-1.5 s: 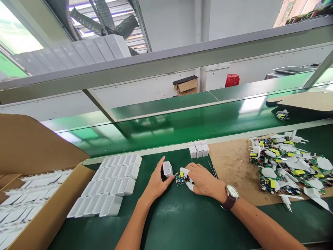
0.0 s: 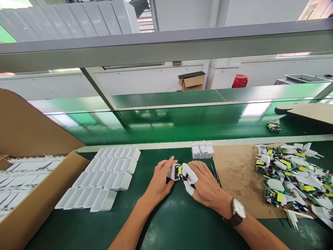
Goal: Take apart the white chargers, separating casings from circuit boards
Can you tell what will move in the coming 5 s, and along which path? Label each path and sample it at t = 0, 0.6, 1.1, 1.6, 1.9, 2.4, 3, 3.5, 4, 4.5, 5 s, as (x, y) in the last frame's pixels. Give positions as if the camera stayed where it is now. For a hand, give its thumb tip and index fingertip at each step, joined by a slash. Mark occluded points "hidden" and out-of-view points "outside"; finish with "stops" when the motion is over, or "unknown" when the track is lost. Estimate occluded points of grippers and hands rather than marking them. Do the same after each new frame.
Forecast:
white charger casing: (172, 172) (173, 172) (173, 172) (182, 176) (180, 177) (181, 176) (179, 176) (180, 176) (182, 176) (184, 173) (183, 176)
left hand: (170, 177)/(175, 159) (171, 176)/(177, 159) (172, 177)/(177, 159) (179, 179)/(176, 159) (174, 174)/(172, 156) (178, 179)/(171, 155) (173, 171)/(171, 158) (173, 171)/(171, 158) (185, 183)/(178, 163) (183, 180)/(183, 167) (176, 173)/(180, 170)
right hand: (193, 181)/(181, 165) (192, 181)/(181, 166) (191, 181)/(181, 166) (192, 174)/(184, 168) (184, 183)/(176, 173) (187, 180)/(177, 174) (184, 181)/(176, 173) (184, 183)/(178, 172) (187, 170)/(179, 175) (185, 180)/(185, 166) (180, 186)/(183, 159)

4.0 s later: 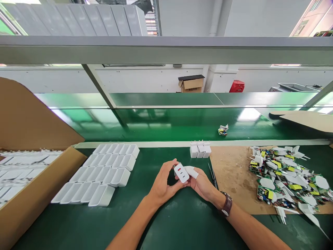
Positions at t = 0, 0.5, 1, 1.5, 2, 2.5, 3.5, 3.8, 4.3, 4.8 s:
white charger casing: (181, 173) (182, 171) (181, 174) (180, 175) (183, 154) (188, 152) stops
circuit board with white plug cap: (223, 131) (223, 131) (223, 131) (223, 131) (223, 131) (223, 131) (197, 128) (190, 186) (182, 185) (186, 179)
white charger casing: (123, 177) (123, 177) (123, 177) (123, 177) (123, 177) (123, 177) (123, 177) (123, 177) (123, 179) (172, 167)
left hand: (184, 180)/(177, 161) (182, 177)/(182, 164) (175, 170)/(179, 168) (180, 181)/(186, 176) (185, 157)/(183, 153) (184, 129)/(180, 132) (177, 137)/(173, 127) (178, 190)/(185, 172) (129, 181)/(128, 184) (174, 175)/(171, 169)
right hand: (186, 167)/(178, 172) (183, 177)/(184, 164) (178, 183)/(182, 158) (178, 185)/(181, 159) (180, 189)/(177, 185) (176, 196)/(180, 195) (174, 201)/(178, 201) (172, 216)/(164, 212) (186, 189)/(179, 173) (192, 183)/(184, 169)

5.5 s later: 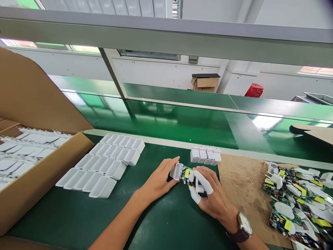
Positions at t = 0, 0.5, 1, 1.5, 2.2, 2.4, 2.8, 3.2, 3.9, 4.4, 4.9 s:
circuit board with white plug cap: (187, 175) (187, 174) (189, 175) (189, 175) (192, 174) stops
white charger casing: (176, 172) (179, 172) (181, 173) (183, 173) (185, 173) stops
right hand: (197, 183)/(193, 171) (199, 186)/(192, 169) (198, 186)/(192, 168) (196, 186)/(192, 168) (198, 186)/(193, 167) stops

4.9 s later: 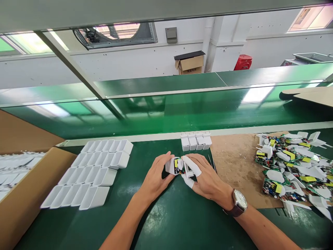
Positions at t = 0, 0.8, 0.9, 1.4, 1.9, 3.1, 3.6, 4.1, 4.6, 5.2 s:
circuit board with white plug cap: (178, 165) (168, 170) (170, 169) (171, 168) (170, 169) (169, 167) hidden hidden hidden (175, 166)
white charger casing: (171, 166) (172, 175) (174, 175) (176, 171) (174, 171) (174, 170) (176, 173) (178, 177) (177, 172) (180, 169)
left hand: (173, 171)/(172, 155) (167, 162)/(166, 147) (165, 162)/(165, 146) (166, 164)/(159, 145) (165, 161)/(164, 150) (164, 161)/(165, 149) (185, 184)/(172, 161) (186, 180)/(178, 162) (182, 177)/(177, 159) (177, 173)/(176, 158)
right hand: (189, 173)/(180, 156) (181, 177)/(173, 171) (179, 180)/(169, 171) (181, 175)/(172, 170) (181, 176)/(172, 169) (181, 176)/(172, 170) (182, 168)/(177, 165) (180, 169)/(176, 176) (182, 166)/(177, 168) (184, 173)/(181, 164)

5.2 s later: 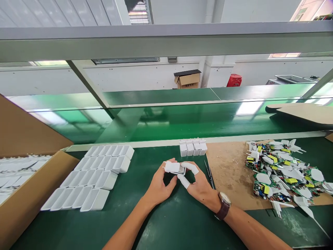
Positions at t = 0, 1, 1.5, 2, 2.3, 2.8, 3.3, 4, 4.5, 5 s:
white charger casing: (178, 171) (177, 171) (176, 170) (171, 170) (171, 170) (172, 171) (174, 173) (178, 184) stops
thin metal tweezers: (210, 173) (210, 173) (210, 173) (210, 175) (210, 175) (203, 176) (208, 183) (204, 187) (203, 192) (202, 194)
left hand: (176, 175)/(175, 161) (170, 171)/(175, 163) (178, 177)/(176, 165) (170, 172)/(171, 165) (170, 172)/(171, 165) (170, 173)/(172, 166) (170, 176)/(173, 170) (185, 188)/(182, 178) stops
right hand: (182, 175)/(180, 166) (182, 177)/(179, 166) (181, 174)/(181, 164) (193, 168)/(187, 168) (224, 182)/(209, 181) (214, 186)/(203, 187) (204, 181)/(199, 181) (196, 187)/(191, 187) (193, 191)/(186, 190) (192, 191)/(187, 190)

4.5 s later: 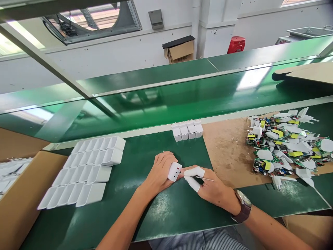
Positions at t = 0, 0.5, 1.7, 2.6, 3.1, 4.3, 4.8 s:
thin metal tweezers: (199, 177) (197, 177) (196, 182) (201, 175) (208, 192) hidden hidden
right hand: (188, 177)/(180, 178) (187, 177)/(181, 178) (186, 181)/(180, 183) (196, 177)/(194, 175) (205, 186)/(204, 185) unknown

